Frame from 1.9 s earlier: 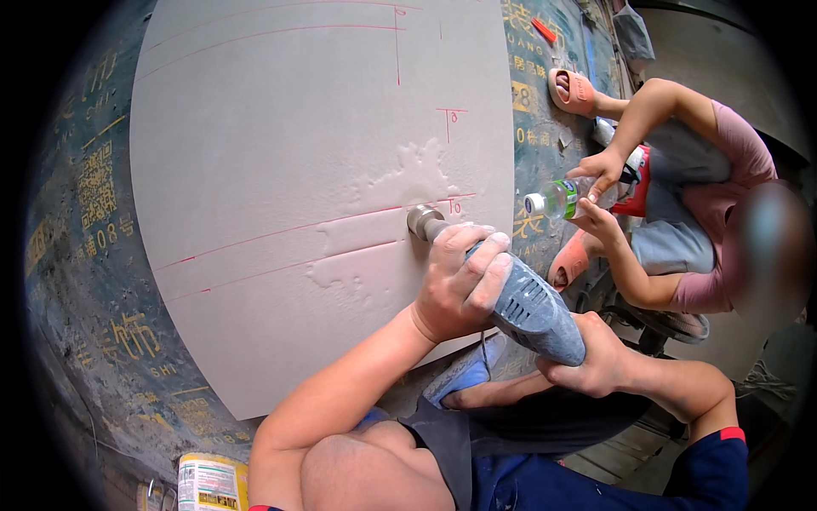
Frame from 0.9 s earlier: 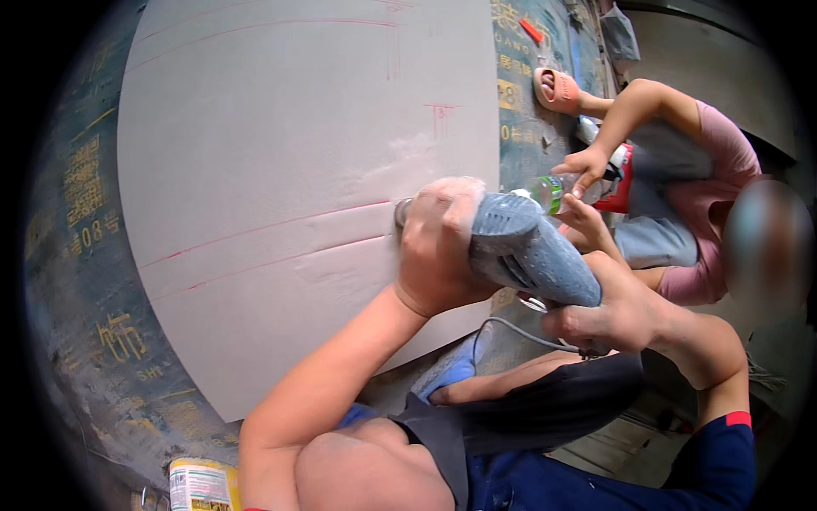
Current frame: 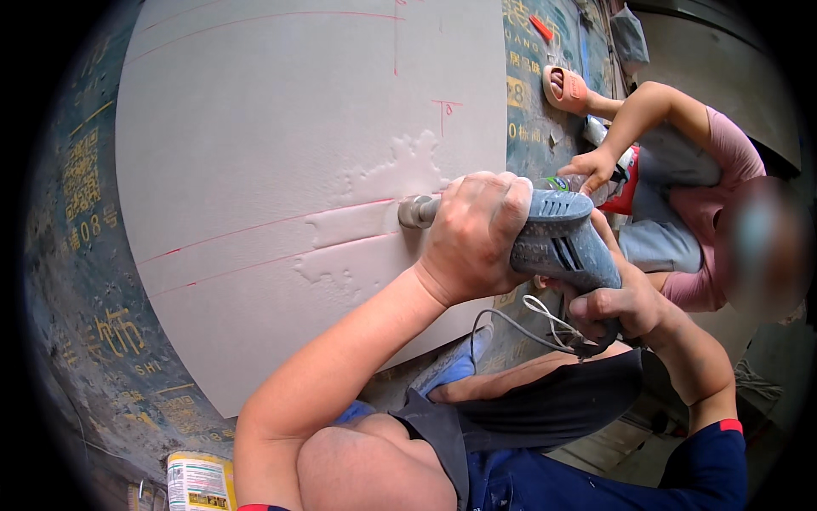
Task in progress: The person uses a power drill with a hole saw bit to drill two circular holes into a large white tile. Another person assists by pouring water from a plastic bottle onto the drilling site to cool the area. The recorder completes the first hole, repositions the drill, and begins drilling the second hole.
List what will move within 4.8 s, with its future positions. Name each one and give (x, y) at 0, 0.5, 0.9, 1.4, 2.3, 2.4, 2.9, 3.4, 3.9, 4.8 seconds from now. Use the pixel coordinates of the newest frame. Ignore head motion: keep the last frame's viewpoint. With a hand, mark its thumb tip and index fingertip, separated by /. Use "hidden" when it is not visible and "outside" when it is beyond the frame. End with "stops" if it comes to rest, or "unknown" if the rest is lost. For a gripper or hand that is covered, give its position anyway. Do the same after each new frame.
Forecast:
gray-blue power drill with hole saw bit: (543, 234) (541, 253) (529, 274) (508, 295) (500, 263) (503, 258) (524, 236) (534, 229) (543, 239) (524, 282)
left hand: (539, 252)/(532, 184) (534, 264)/(534, 212) (513, 263)/(524, 241) (496, 274)/(498, 262) (503, 251)/(468, 203) (507, 250)/(473, 207) (529, 249)/(506, 188) (537, 250)/(524, 181) (536, 259)/(537, 196) (511, 274)/(521, 246)
right hand: (586, 314)/(564, 214) (567, 331)/(540, 310) (548, 351)/(535, 338) (533, 368)/(526, 347) (544, 347)/(537, 326) (548, 345)/(540, 326) (572, 324)/(541, 291) (584, 313)/(549, 284) (577, 318)/(561, 223) (538, 355)/(525, 339)

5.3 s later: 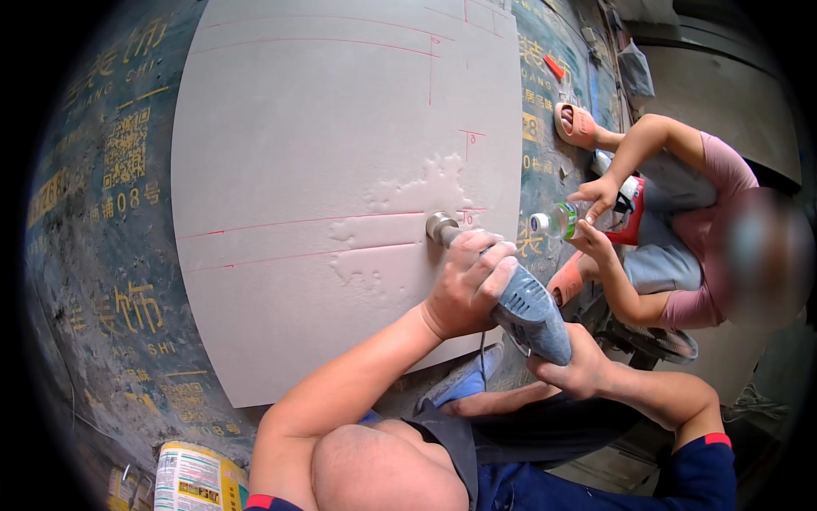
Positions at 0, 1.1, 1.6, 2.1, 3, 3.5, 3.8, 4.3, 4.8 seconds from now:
gray-blue power drill with hole saw bit: (517, 299) (536, 247) (546, 239) (553, 251) (534, 278) (520, 287) (520, 270) (532, 253) (545, 251)
left hand: (513, 285)/(515, 264) (541, 260)/(520, 198) (542, 261)/(531, 194) (535, 273)/(547, 215) (530, 292)/(538, 244) (518, 285)/(518, 250) (524, 271)/(509, 227) (538, 268)/(515, 208) (542, 269)/(536, 207)
right hand: (533, 368)/(531, 353) (579, 322)/(551, 299) (585, 307)/(555, 265) (577, 320)/(550, 302) (545, 353)/(529, 327) (534, 361)/(530, 354) (545, 343)/(541, 338) (562, 327)/(542, 305) (576, 315)/(549, 282)

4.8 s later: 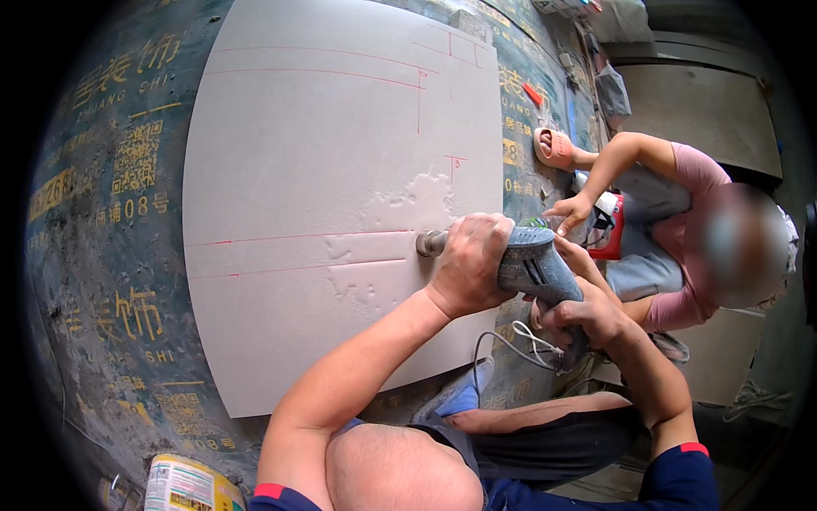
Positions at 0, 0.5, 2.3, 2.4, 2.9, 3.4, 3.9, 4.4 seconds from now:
gray-blue power drill with hole saw bit: (525, 261) (527, 262) (598, 311) (593, 310) (564, 298) (557, 286) (553, 280) (554, 276)
left hand: (524, 278)/(514, 220) (519, 280)/(518, 227) (578, 319)/(607, 271) (577, 317)/(602, 270) (555, 292)/(559, 260) (545, 279)/(548, 244) (546, 276)/(543, 241) (543, 273)/(541, 238)
right hand: (557, 316)/(531, 291) (553, 318)/(532, 310) (609, 372)/(585, 356) (603, 371)/(580, 354) (576, 354)/(568, 340) (568, 345)/(564, 333) (568, 336)/(560, 326) (567, 333)/(559, 323)

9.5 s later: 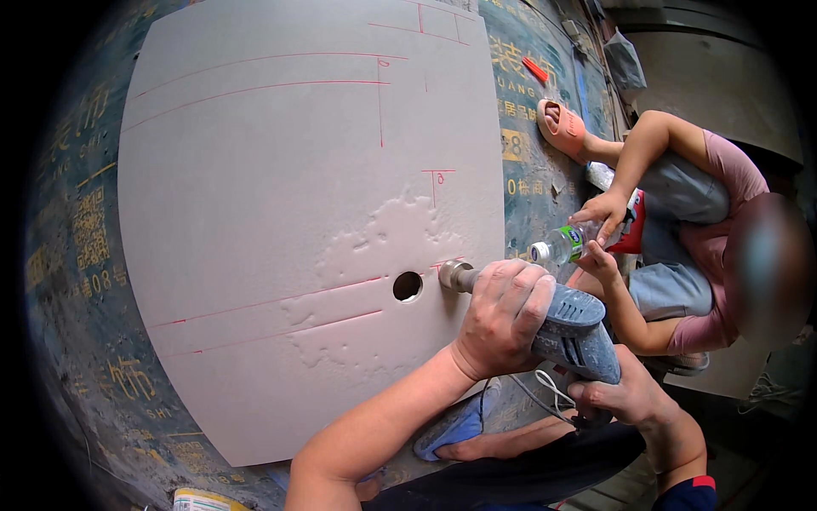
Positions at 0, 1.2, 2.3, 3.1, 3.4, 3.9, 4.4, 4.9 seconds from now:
gray-blue power drill with hole saw bit: (563, 322) (561, 329) (557, 336) (551, 342) (548, 343) (554, 328) (565, 312) (567, 314)
left hand: (560, 331)/(555, 278) (551, 328)/(553, 288) (548, 328)/(552, 294) (546, 331)/(541, 306) (543, 330)/(538, 304) (551, 327)/(539, 283) (563, 322)/(550, 268) (565, 320)/(557, 273)
right hand: (574, 392)/(561, 381) (570, 398)/(558, 388) (569, 405)/(561, 397) (561, 412)/(556, 400) (559, 414)/(557, 397) (569, 405)/(562, 391) (585, 385)/(564, 370) (590, 388)/(566, 367)

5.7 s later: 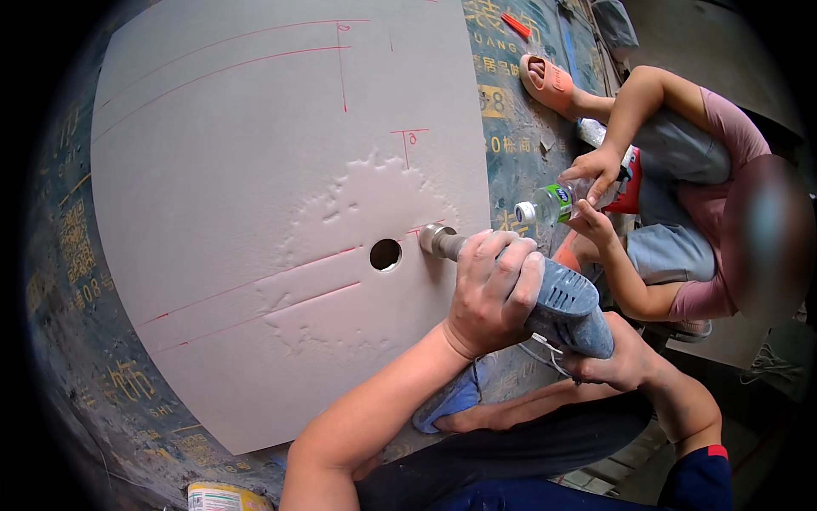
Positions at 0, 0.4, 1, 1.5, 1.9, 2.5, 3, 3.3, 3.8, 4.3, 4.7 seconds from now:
right hand: (573, 369)/(557, 352) (570, 371)/(560, 353) (572, 377)/(564, 362) (573, 374)/(564, 354) (576, 370)/(567, 355) (580, 371)/(570, 351) (584, 370)/(574, 350) (585, 368)/(574, 350) (587, 367)/(574, 343) (586, 367)/(577, 346) (581, 370)/(575, 350)

